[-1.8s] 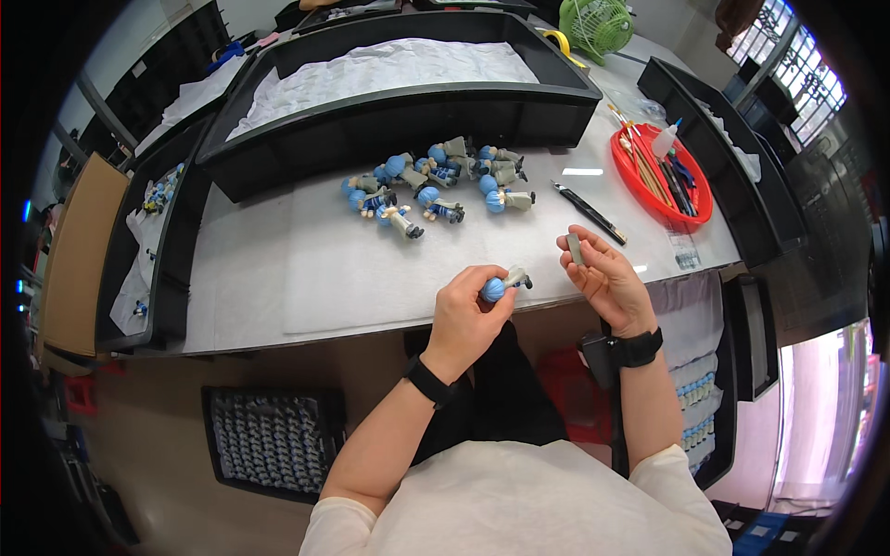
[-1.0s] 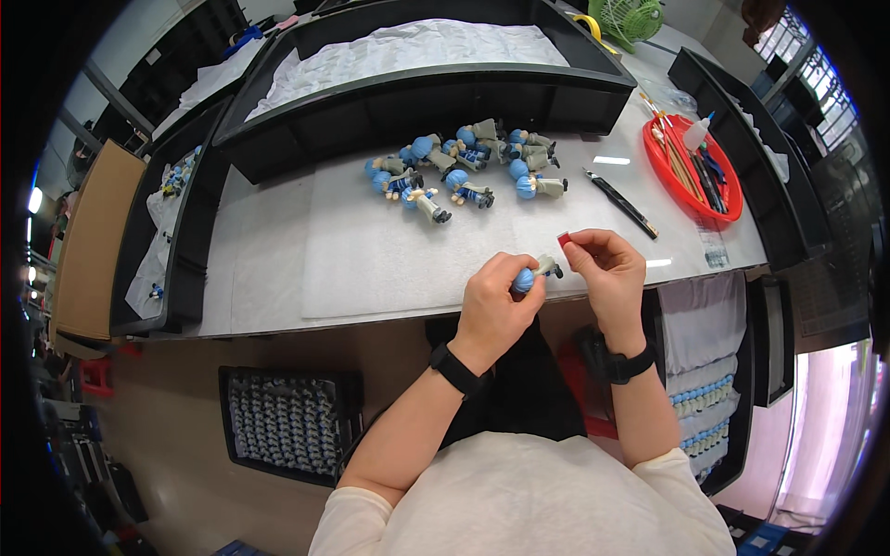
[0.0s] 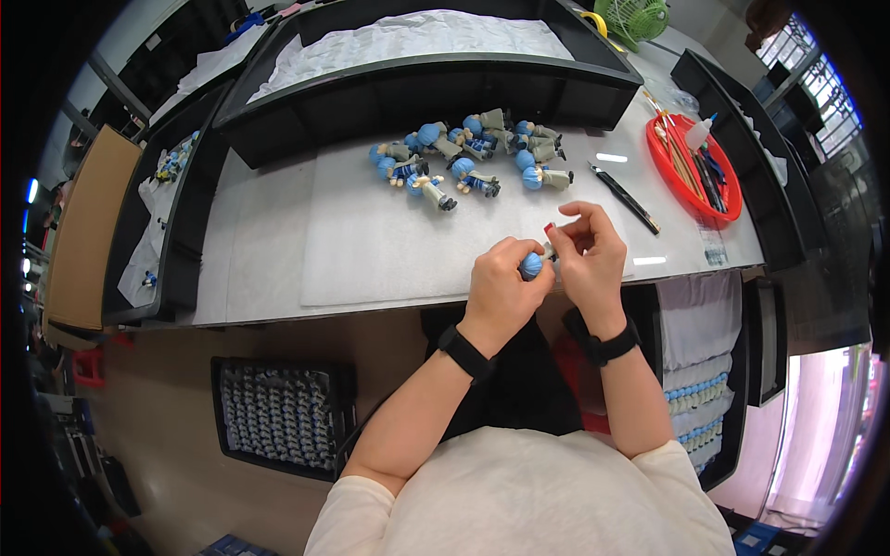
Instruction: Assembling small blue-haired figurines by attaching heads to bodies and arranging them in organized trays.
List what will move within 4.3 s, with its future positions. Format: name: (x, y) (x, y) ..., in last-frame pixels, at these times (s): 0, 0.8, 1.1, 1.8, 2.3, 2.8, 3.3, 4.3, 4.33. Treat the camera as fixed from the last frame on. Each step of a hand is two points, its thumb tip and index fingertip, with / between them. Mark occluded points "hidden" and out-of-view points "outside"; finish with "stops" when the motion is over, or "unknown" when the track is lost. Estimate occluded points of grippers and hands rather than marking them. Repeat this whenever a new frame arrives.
small red sanding block: (551, 232) (561, 246) (563, 244) (554, 252) (557, 235) (554, 253) (556, 234) stops
right hand: (555, 230)/(564, 210) (567, 234)/(578, 221) (571, 234)/(581, 207) (556, 240)/(566, 218) (562, 221)/(575, 213) (562, 240)/(578, 230) (565, 227)/(580, 218) stops

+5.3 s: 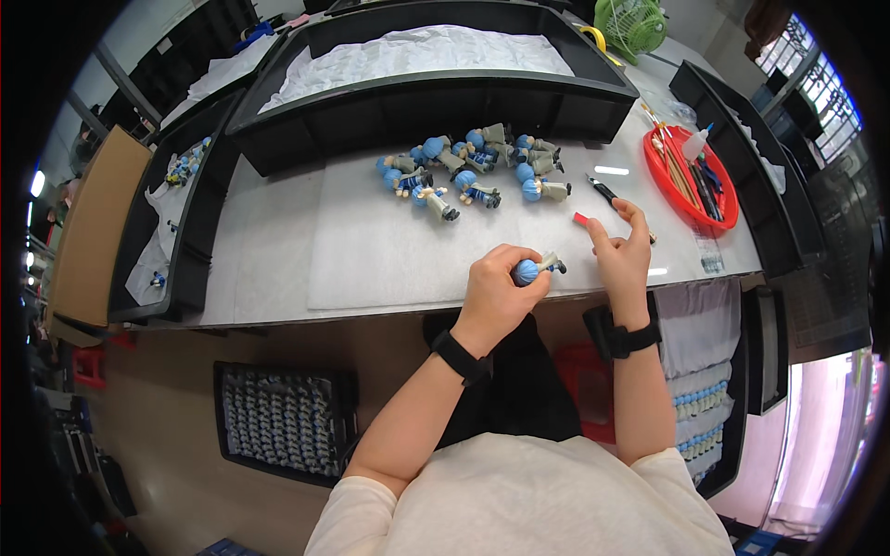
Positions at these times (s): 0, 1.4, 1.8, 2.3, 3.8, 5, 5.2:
blue-haired figurine: (538, 268) (518, 260) (699, 361) (653, 390) hidden hidden hidden
blue-haired figurine: (434, 203) (434, 203) (434, 203) (434, 203) (467, 244) (471, 241) (463, 247)
left hand: (541, 271)/(535, 259) (446, 247)/(448, 227) (439, 244)/(445, 229) (442, 246)/(444, 233) (441, 229)/(445, 212) (457, 254)/(455, 222) (448, 262)/(449, 226)
right hand: (593, 221)/(609, 205) (531, 277)/(531, 252) (694, 368)/(699, 361) (652, 390)/(659, 392) (486, 257)/(484, 216) (485, 261)/(491, 222) (477, 264)/(475, 241)

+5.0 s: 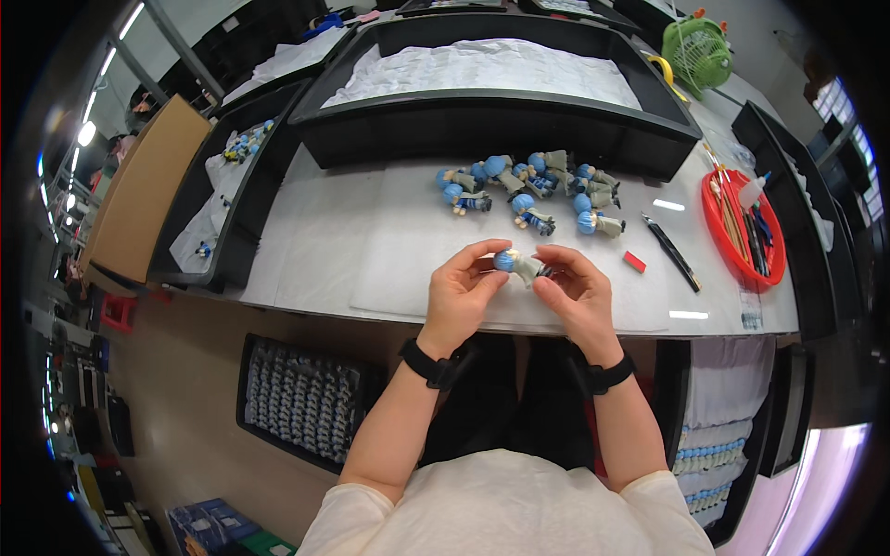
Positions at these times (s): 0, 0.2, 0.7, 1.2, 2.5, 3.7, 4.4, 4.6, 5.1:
blue-haired figurine: (520, 265) (504, 270) (725, 407) (686, 440) hidden hidden hidden hidden hidden
blue-haired figurine: (467, 200) (467, 200) (467, 200) (467, 200) (472, 201) (533, 258) (537, 261) (533, 264) (515, 252)
left hand: (505, 275)/(507, 243) (495, 282)/(501, 247) (477, 265)/(482, 241) (481, 263)/(485, 243) (459, 215)/(465, 194) (509, 247)/(516, 234) (518, 258)/(524, 243) (518, 263)/(526, 243) (499, 242)/(513, 234)
right hand: (531, 287)/(542, 248) (523, 288)/(524, 264) (720, 418)/(726, 410) (679, 443)/(687, 441) (585, 451)/(598, 443) (537, 289)/(547, 240) (543, 292)/(563, 237) (544, 290)/(558, 244) (574, 259)/(550, 249)

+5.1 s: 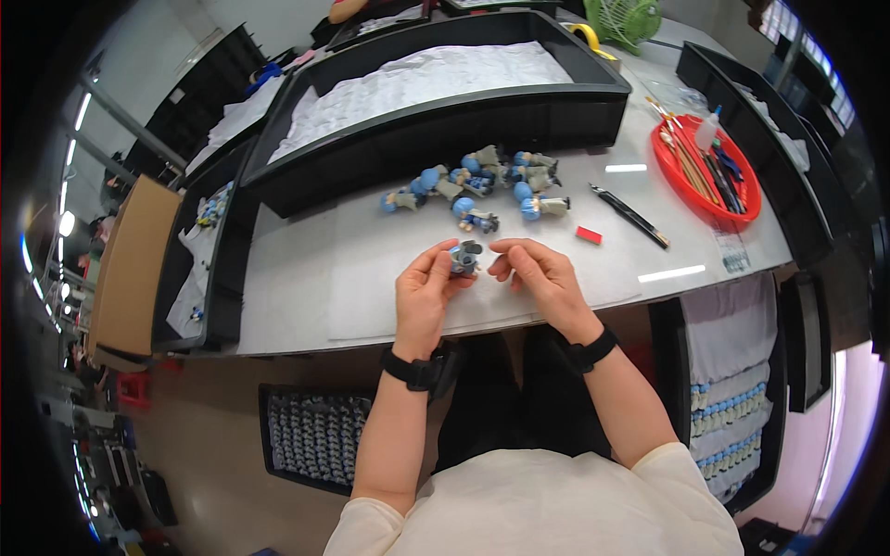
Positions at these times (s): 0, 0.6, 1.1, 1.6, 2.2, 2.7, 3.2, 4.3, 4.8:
blue-haired figurine: (463, 259) (474, 266) (738, 363) (704, 394) hidden hidden hidden hidden hidden
blue-haired figurine: (400, 200) (400, 200) (400, 200) (400, 200) (400, 200) (403, 211) (471, 279) (465, 284) (465, 303)
small glue bottle with blue tip: (708, 131) (708, 131) (708, 131) (708, 131) (708, 131) (708, 131) (708, 131) (705, 133) (698, 90)
left hand: (444, 253)/(458, 242) (455, 278)/(455, 252) (431, 267)/(439, 249) (439, 267)/(442, 252) (469, 249)/(467, 234) (394, 204)/(387, 213) (460, 275)/(457, 251) (453, 276)/(456, 258) (450, 294)/(453, 276)
right hand: (514, 252)/(493, 248) (484, 277)/(483, 260) (737, 368)/(741, 364) (704, 391)/(710, 392) (595, 316)/(595, 301) (487, 294)/(480, 282) (494, 288)/(483, 269) (690, 142)/(696, 125) (693, 102)/(691, 98)

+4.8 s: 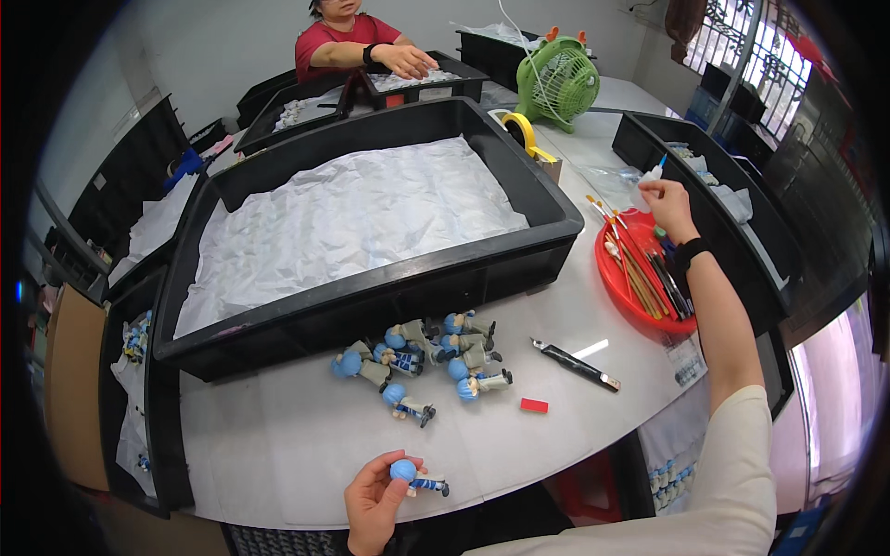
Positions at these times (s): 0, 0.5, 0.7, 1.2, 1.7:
blue-haired figurine: (417, 478) (435, 485) (438, 491) (439, 486) (423, 468)
small glue bottle with blue tip: (651, 178) (458, 73) (425, 68) (386, 56) hidden
left hand: (401, 475)/(400, 453) (422, 489)/(422, 460) (427, 499)/(429, 466) (427, 492)/(431, 460) (407, 464)/(411, 439)
right hand: (644, 192)/(642, 186) (444, 46)/(451, 67) (410, 42)/(421, 63) (393, 42)/(401, 55) (428, 404)/(414, 379)

